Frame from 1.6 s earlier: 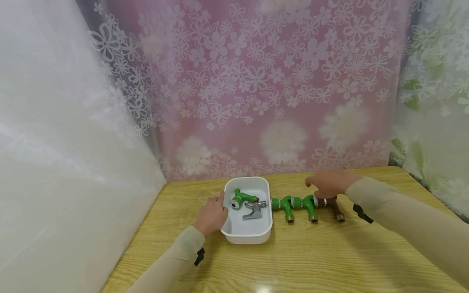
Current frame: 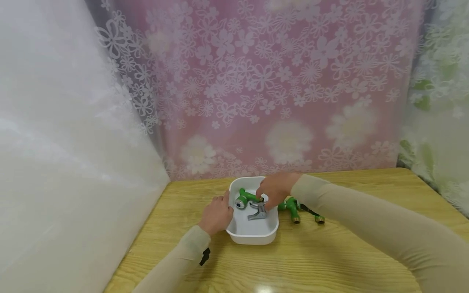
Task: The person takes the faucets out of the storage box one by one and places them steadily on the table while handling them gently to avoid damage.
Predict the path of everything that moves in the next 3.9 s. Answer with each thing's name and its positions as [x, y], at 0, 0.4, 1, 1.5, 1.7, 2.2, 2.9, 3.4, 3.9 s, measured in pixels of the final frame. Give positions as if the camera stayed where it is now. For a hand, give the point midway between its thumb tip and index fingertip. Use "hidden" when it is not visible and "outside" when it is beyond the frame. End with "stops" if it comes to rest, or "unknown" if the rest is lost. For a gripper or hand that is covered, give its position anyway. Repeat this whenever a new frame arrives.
right hand: [266, 205] [262, 208] [261, 212] [267, 214] [268, 213] [266, 215] [265, 217] stops

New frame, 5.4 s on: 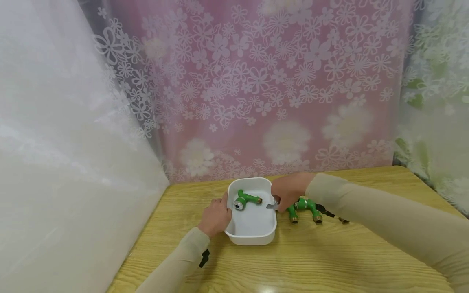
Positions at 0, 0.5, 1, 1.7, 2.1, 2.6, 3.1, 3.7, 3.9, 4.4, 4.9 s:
silver faucet: [279, 204] [306, 201] [329, 199] [350, 194] [358, 198] [361, 203] [361, 204] stops
right hand: [287, 205] [312, 201] [333, 202] [350, 198] [358, 200] [363, 206] unknown

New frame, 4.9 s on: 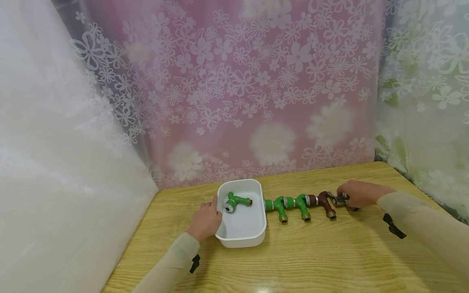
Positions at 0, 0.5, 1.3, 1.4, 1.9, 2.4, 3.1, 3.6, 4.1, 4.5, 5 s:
right hand: [345, 202] [346, 200] [316, 193] [310, 192] [289, 194] [268, 197] [246, 198] [240, 199] [236, 200] [234, 202] [233, 206]

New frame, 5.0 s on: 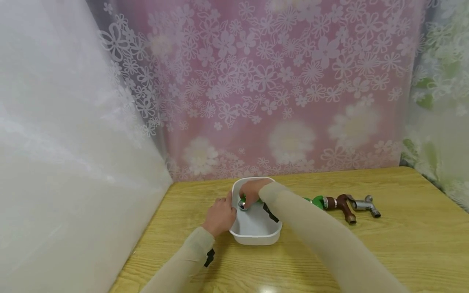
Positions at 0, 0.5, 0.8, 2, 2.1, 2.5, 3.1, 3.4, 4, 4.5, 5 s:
green faucet: [248, 199] [250, 202] [251, 203] [254, 202] [255, 200] [262, 197] [273, 197] [280, 196] [294, 197] [304, 196] [320, 196]
right hand: [248, 203] [249, 207] [253, 209] [259, 205] [260, 203] [266, 200] [276, 199] [283, 197] [296, 197] [305, 198] [320, 196]

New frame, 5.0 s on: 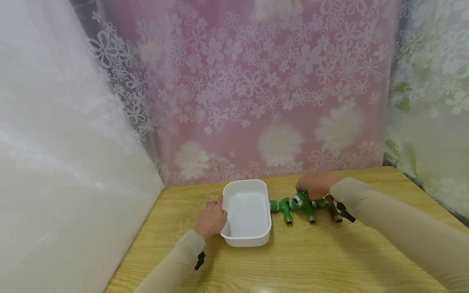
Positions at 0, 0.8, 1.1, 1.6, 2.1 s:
green faucet: [307, 196] [331, 195] [339, 196] [351, 195] [359, 196]
right hand: [307, 196] [331, 194] [339, 195] [351, 194] [359, 194]

